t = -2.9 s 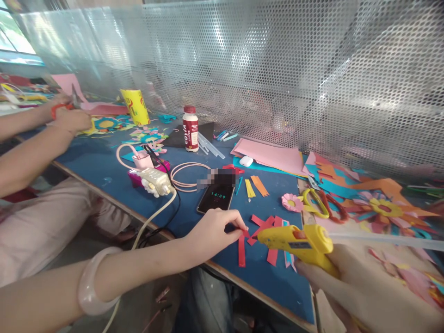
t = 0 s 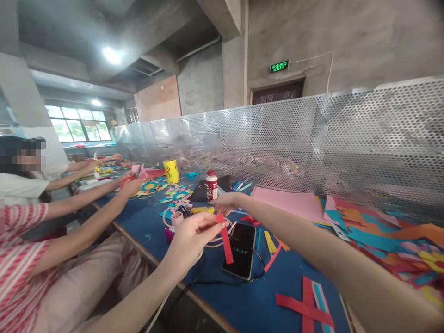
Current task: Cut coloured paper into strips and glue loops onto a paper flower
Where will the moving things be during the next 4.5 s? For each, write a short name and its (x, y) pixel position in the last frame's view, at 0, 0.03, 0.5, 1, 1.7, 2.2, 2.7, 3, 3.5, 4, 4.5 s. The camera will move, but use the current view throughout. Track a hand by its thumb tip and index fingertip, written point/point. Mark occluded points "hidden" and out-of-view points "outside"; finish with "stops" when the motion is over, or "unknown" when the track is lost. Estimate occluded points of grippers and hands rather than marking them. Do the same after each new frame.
red paper strip: (225, 240) (227, 241) (256, 243) (305, 251) (269, 224) (312, 222) (402, 306) (410, 299) outside (434, 318) (394, 290)
red paper strip: (272, 259) (273, 260) (278, 263) (289, 266) (276, 261) (316, 266) outside outside outside stops
left hand: (224, 225)/(224, 223) (226, 225)/(225, 223) (255, 230)/(255, 227) (299, 249)/(298, 244) (256, 254)/(256, 250) (254, 246)/(254, 249) (320, 304)/(323, 310) outside (425, 316)/(435, 316) (431, 315)/(417, 309) (391, 289)/(384, 285)

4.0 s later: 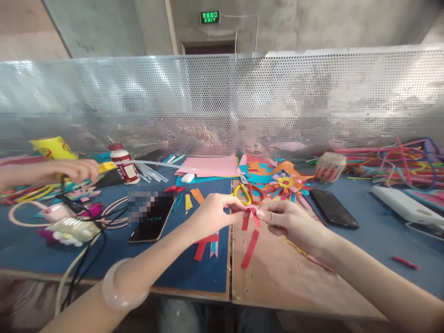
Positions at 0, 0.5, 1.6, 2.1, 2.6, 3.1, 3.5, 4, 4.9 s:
red paper strip: (250, 216) (245, 208) (244, 209) (244, 209) (244, 209) (239, 217) stops
left hand: (249, 214)/(248, 214) (244, 208)/(244, 207) (244, 207)/(241, 208) (244, 208)/(241, 207) (242, 206)/(242, 206) (238, 216)/(238, 216) (232, 205)/(237, 206) (244, 248)/(255, 253) (245, 257)/(252, 256)
right hand: (258, 213)/(265, 224) (250, 204)/(250, 210) (247, 210)/(246, 217) (247, 210)/(245, 214) (249, 207)/(247, 209) (262, 225)/(257, 231) (257, 237)/(258, 235) (261, 235)/(257, 239) (260, 230)/(259, 229)

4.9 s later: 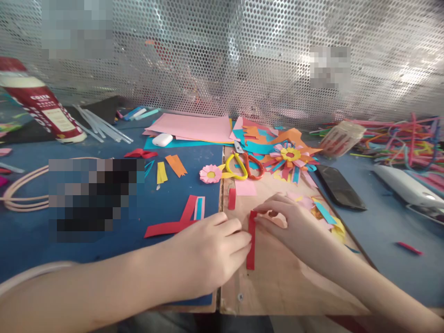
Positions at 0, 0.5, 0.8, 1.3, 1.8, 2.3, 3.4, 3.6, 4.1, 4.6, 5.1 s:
red paper strip: (251, 241) (250, 252) (250, 254) stops
left hand: (240, 257)/(248, 251) (236, 256)/(241, 250) (232, 257)/(239, 251) (232, 258)/(239, 254) (232, 260)/(243, 251) (233, 260)/(244, 251) (231, 266)/(237, 265) (234, 285)/(237, 283) (236, 284)/(249, 277) (235, 284)/(245, 277) (228, 244)/(237, 250)
right hand: (260, 217)/(257, 214) (266, 257)/(257, 263) (263, 271)/(252, 272) (270, 281)/(259, 283) (268, 283)/(256, 280) (267, 284)/(255, 282) (272, 283)/(256, 279) (271, 283)/(255, 278) (268, 277)/(255, 276) unknown

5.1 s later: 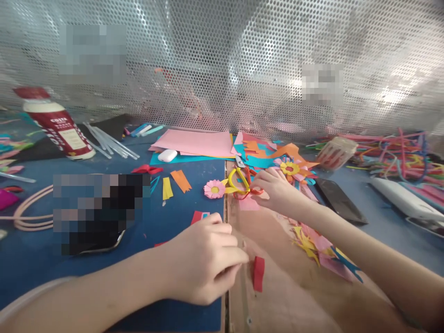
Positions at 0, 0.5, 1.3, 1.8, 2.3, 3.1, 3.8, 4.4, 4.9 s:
red paper strip: hidden hidden (241, 215) (241, 215) (241, 213) (235, 208) (234, 229) stops
scissors with yellow and red handles: (243, 177) (243, 177) (243, 177) (243, 177) (243, 177) (243, 177) (243, 177) (250, 173) (274, 178)
left hand: (236, 262)/(246, 268) (234, 215)/(236, 185) (237, 216)/(238, 216) (236, 215)/(238, 215) (240, 214)/(239, 198) (237, 213)/(236, 208) (236, 234)/(237, 231) (233, 237)/(236, 232) (232, 237)/(235, 232)
right hand: (253, 193)/(251, 190) (254, 202)/(252, 203) (253, 213)/(248, 218) (251, 218)/(247, 218) (256, 215)/(250, 217) (259, 213)/(256, 215) (254, 179)/(264, 186) (249, 179)/(261, 183) (280, 201)/(279, 200)

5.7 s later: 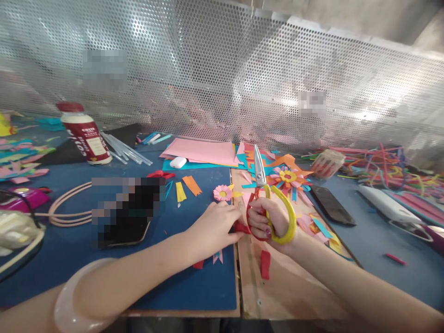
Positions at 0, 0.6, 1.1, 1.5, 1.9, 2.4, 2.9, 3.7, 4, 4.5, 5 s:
red paper strip: (241, 228) (242, 229) (243, 231) (244, 232) (245, 232) (244, 231) (250, 218) (254, 219) (253, 217) (252, 217) (210, 173)
scissors with yellow and red handles: (266, 196) (272, 195) (288, 217) (276, 234) (290, 223) (267, 185) (262, 192) (267, 201) stops
left hand: (242, 235)/(240, 229) (244, 233)/(239, 230) (243, 236)/(240, 230) (248, 236)/(240, 221) (244, 236)/(238, 227) (244, 234)/(239, 231) (248, 223)/(245, 221) (247, 222)/(245, 226) (248, 224)/(247, 221) (245, 220)/(244, 222) (165, 167)/(164, 163)
right hand: (250, 205)/(265, 215) (255, 208)/(272, 217) (275, 234)/(299, 251) (267, 259)/(293, 276) (280, 255)/(313, 272) (263, 189)/(275, 196) (263, 192)/(272, 196) (259, 219)/(258, 219) (260, 215)/(258, 220) (260, 216)/(258, 217) (219, 178)/(220, 183)

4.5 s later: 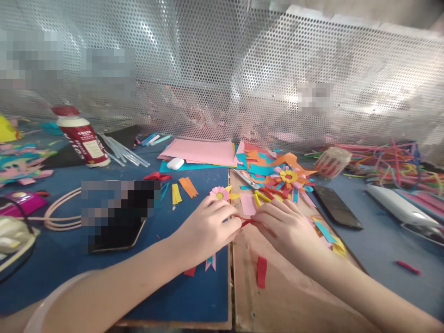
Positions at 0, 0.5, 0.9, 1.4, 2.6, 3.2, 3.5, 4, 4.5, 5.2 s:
red paper strip: (248, 222) (205, 175) (196, 177) (196, 171) (215, 179) (222, 180) (220, 179) (204, 171) (198, 175) (199, 167)
red paper loop: (157, 177) (157, 177) (163, 178) (180, 173) (204, 185) (203, 183) (201, 177) (193, 160) (180, 172) (189, 165)
left hand: (239, 225)/(239, 227) (160, 169)/(160, 165) (162, 179)/(163, 178) (179, 179)/(180, 174) (206, 181)/(206, 178) (199, 180)/(201, 178) (196, 176)/(200, 171) (188, 151)/(197, 147) (183, 176)/(180, 175) (190, 171)/(193, 170)
right hand: (256, 221)/(254, 221) (215, 180)/(216, 185) (200, 182)/(206, 183) (194, 183)/(195, 175) (213, 174)/(215, 176) (221, 175)/(225, 180) (214, 172)/(220, 177) (213, 171)/(216, 180) (215, 179)/(207, 180) (200, 172)/(202, 172)

